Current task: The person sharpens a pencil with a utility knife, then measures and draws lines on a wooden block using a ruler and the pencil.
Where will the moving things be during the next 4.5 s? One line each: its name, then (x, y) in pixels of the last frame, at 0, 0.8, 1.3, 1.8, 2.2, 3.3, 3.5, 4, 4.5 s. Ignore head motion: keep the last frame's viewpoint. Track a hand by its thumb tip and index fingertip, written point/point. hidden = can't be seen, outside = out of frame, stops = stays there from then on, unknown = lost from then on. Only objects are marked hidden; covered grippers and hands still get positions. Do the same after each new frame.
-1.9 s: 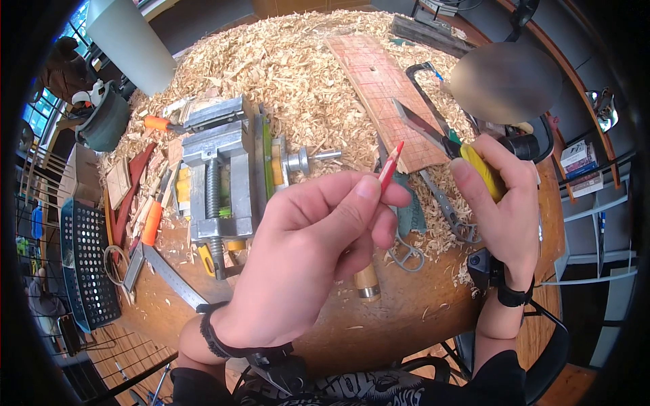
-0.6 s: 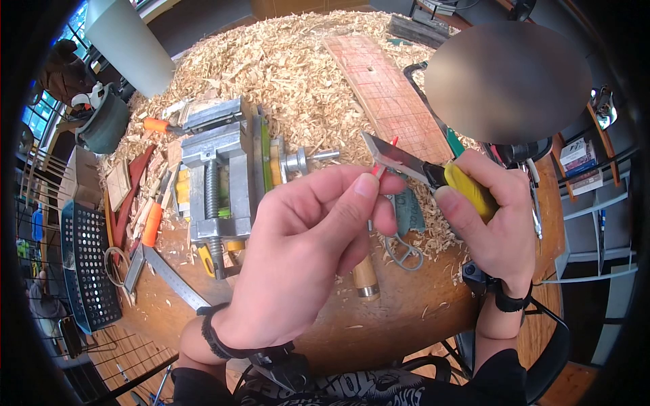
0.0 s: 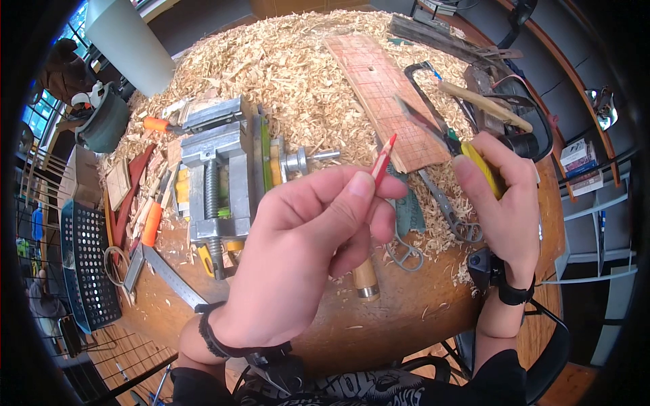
yellow-handled utility knife: (463, 151) (454, 158) (455, 177) (461, 147) (460, 172) (449, 176) (445, 173) (450, 176) (456, 152)
right hand: (454, 161)/(470, 169) (437, 182)/(461, 182) (440, 197)/(466, 192) (446, 163)/(468, 176) (446, 185)/(468, 186) (433, 194)/(461, 198) (431, 191)/(459, 194) (435, 195)/(465, 200) (446, 165)/(471, 175)

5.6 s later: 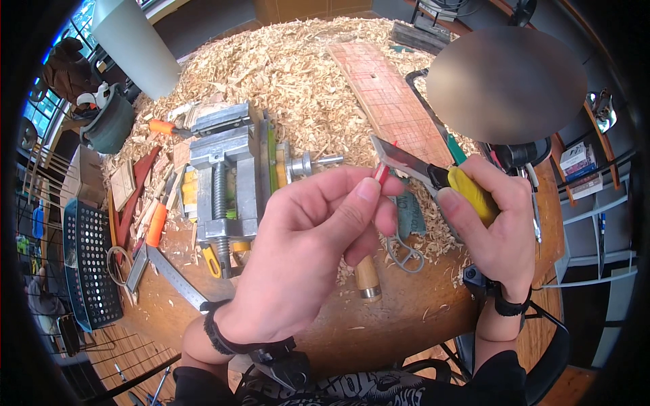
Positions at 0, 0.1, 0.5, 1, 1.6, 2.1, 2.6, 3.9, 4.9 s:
yellow-handled utility knife: (449, 179) (448, 178) (466, 156) (453, 179) (478, 155) (458, 186) (468, 163) (464, 179) (465, 185)
right hand: (436, 197)/(463, 200) (437, 195)/(465, 197) (456, 168)/(473, 175) (436, 201)/(466, 199) (467, 167)/(482, 171) (444, 207)/(471, 197) (451, 180)/(477, 184) (452, 193)/(475, 192) (448, 205)/(472, 197)

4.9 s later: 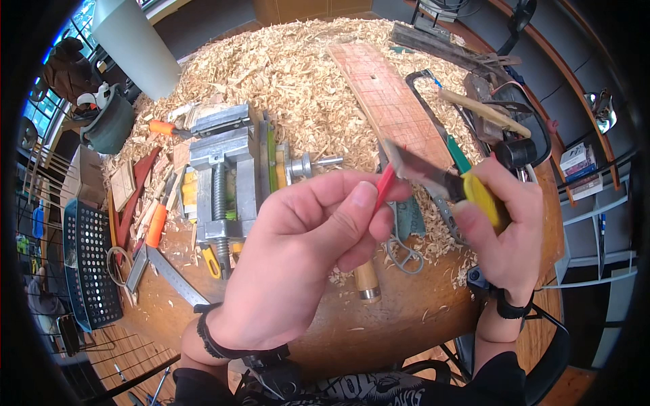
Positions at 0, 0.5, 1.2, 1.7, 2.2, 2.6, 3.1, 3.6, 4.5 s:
yellow-handled utility knife: (464, 187) (473, 153) (460, 184) (469, 183) (470, 154) (453, 183) (464, 164) (461, 161) (480, 162)
left hand: (372, 181)/(398, 187) (383, 193)/(407, 199) (378, 191)/(399, 188) (373, 187)/(398, 190) (366, 182)/(393, 186) (367, 177)/(395, 188) (364, 179)/(392, 189) (367, 180)/(397, 192) (362, 173)/(399, 181)
right hand: (447, 206)/(471, 198) (459, 172)/(482, 174) (443, 208)/(471, 195) (452, 203)/(475, 192) (458, 168)/(479, 172) (438, 206)/(463, 199) (450, 178)/(472, 179) (451, 176)/(476, 181) (461, 178)/(481, 180)

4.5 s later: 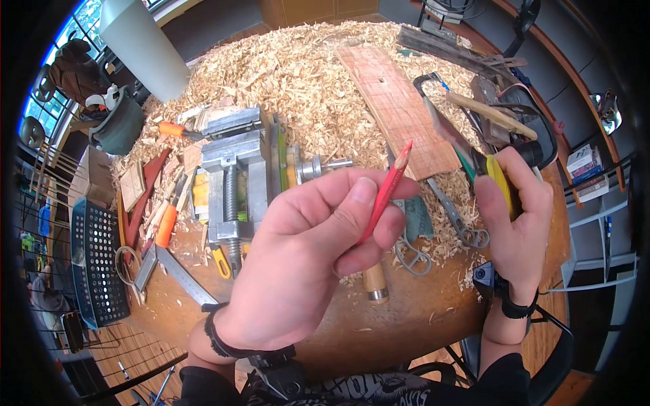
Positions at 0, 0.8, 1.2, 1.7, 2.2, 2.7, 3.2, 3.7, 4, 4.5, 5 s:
red pencil: (385, 194) (386, 193) (384, 200) (378, 185) (265, 231) (128, 320) (201, 343) (253, 362) (328, 316) (296, 322) (284, 304)
yellow-handled utility knife: (486, 164) (486, 157) (492, 156) (449, 141) (460, 145) (457, 153) (457, 180) stops
left hand: (373, 175)/(408, 184) (371, 178)/(402, 190) (374, 181)/(407, 191) (365, 177)/(391, 165) (264, 276)/(270, 207) (146, 356)/(121, 296) (173, 332)/(209, 324) (228, 360)/(260, 353) (197, 315)/(210, 312) (226, 261)/(222, 251) (240, 260)/(212, 261)
right hand: (467, 181)/(488, 182) (467, 174)/(490, 179) (476, 166)/(495, 177) (455, 167)/(471, 154) (455, 159)/(471, 149) (452, 155)/(467, 153) (280, 328)/(270, 331) (258, 370)/(265, 363) (366, 323)/(344, 312) (281, 309)/(297, 312) (264, 294)/(282, 299)

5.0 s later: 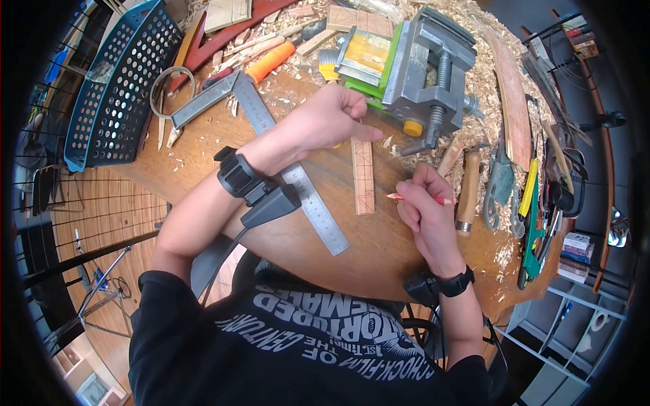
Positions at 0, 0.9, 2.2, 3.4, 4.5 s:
left hand: (380, 135)/(348, 119) (369, 139)/(360, 136) (372, 151)/(366, 131) (373, 137)/(337, 123) (374, 123)/(355, 118)
right hand: (401, 181)/(418, 193) (398, 180)/(420, 192) (393, 193)/(414, 203) (402, 182)/(418, 202) (429, 171)/(415, 198)

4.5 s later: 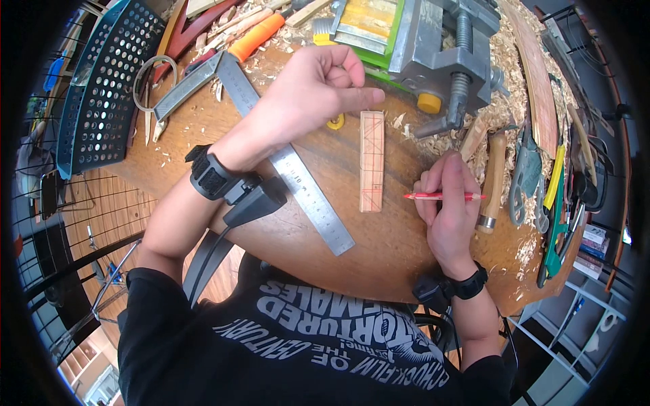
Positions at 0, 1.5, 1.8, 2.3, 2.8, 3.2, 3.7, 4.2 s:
red pencil: (444, 197) (441, 183) (426, 181) (416, 186) (410, 187) (409, 187) (415, 184) (415, 191)
steel try square ruler: (280, 151) (280, 151) (280, 151) (274, 144) (280, 130) (284, 130) (272, 122) (336, 125)
left hand: (380, 97)/(355, 91) (225, 119)/(215, 113) (221, 111)/(220, 105) (211, 97)/(230, 95) (227, 71)/(231, 74) (249, 72)/(249, 84) (240, 54)/(242, 72) (343, 68)/(334, 67)
right hand: (450, 158)/(433, 191) (405, 176)/(411, 170) (386, 186)/(403, 161) (378, 192)/(396, 163) (373, 205)/(393, 168) (372, 205)/(391, 168) (382, 194)/(389, 165) (387, 196)/(389, 173)

